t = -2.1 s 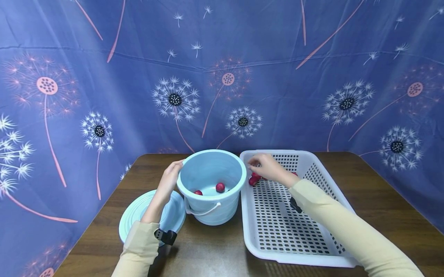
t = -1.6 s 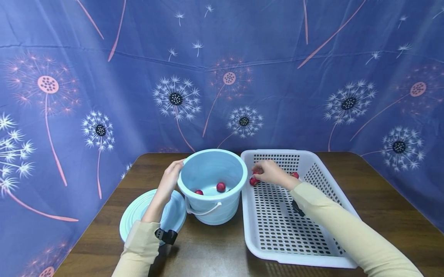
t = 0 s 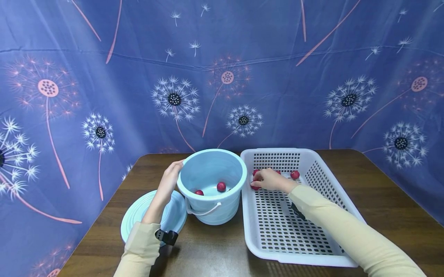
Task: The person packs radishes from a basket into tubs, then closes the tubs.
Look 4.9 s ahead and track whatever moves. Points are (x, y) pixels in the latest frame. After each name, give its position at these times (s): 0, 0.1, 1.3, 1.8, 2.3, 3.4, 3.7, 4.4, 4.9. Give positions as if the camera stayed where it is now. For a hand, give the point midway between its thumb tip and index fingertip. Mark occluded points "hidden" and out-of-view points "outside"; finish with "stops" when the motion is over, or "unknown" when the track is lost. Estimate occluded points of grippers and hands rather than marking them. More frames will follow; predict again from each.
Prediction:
red radish: (255, 185) (255, 186) (254, 176) (256, 167) (253, 157) (225, 147) (216, 151) (208, 160) (207, 164)
right hand: (257, 185) (258, 185) (259, 179) (259, 169) (256, 157) (227, 146) (219, 151) (210, 161) (208, 166)

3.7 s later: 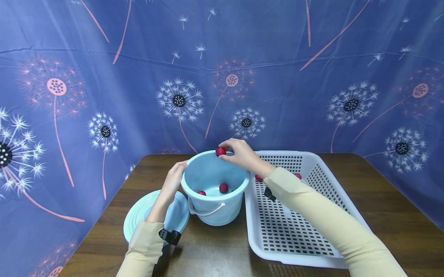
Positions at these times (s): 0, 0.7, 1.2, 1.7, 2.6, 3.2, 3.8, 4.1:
red radish: (221, 152) (212, 161) (211, 165) (211, 181) hidden hidden hidden hidden
right hand: (223, 153) (214, 162) (212, 167) (212, 172) (212, 171) (215, 164) (227, 156) (237, 154)

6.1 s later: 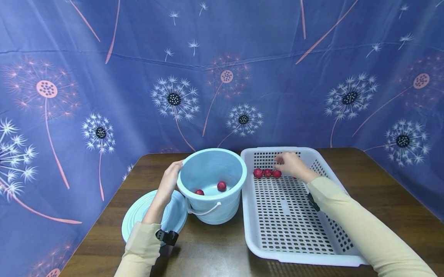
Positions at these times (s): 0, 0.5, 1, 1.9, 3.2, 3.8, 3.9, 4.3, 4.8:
red radish: (277, 173) (277, 173) (276, 174) (276, 177) (270, 167) (266, 161) (265, 160) (259, 153) (247, 146)
right hand: (280, 165) (280, 171) (281, 176) (279, 177) (274, 170) (270, 164) (269, 163) (262, 156) (249, 147)

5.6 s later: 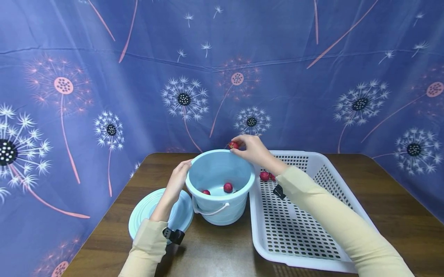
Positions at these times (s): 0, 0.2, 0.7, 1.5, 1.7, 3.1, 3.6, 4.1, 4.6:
red radish: (234, 145) (228, 148) (218, 155) (213, 164) (218, 188) stops
right hand: (235, 146) (230, 149) (219, 156) (214, 166) (215, 168) (217, 165) (228, 157) (246, 153) (263, 155)

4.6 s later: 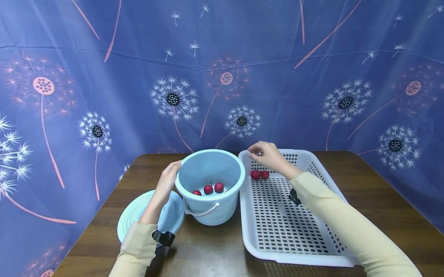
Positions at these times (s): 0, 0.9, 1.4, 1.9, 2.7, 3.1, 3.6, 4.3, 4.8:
red radish: (265, 175) (265, 175) (265, 175) (265, 176) (266, 180) (266, 177) (263, 167) (253, 152) (239, 147)
right hand: (253, 154) (268, 162) (270, 169) (269, 175) (270, 182) (271, 181) (267, 169) (257, 153) (243, 147)

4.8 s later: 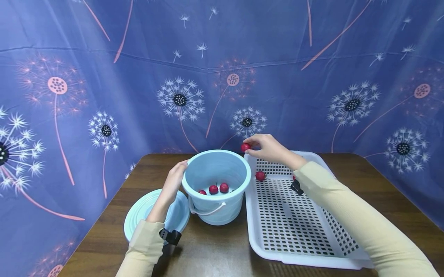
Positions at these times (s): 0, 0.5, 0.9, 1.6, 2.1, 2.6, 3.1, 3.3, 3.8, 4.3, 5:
red radish: (246, 148) (229, 152) (217, 159) (209, 168) (210, 171) (211, 172) hidden hidden hidden hidden hidden
right hand: (249, 148) (232, 152) (219, 160) (212, 169) (212, 173) (213, 173) (213, 171) (212, 168) (218, 159) (233, 156) (255, 157)

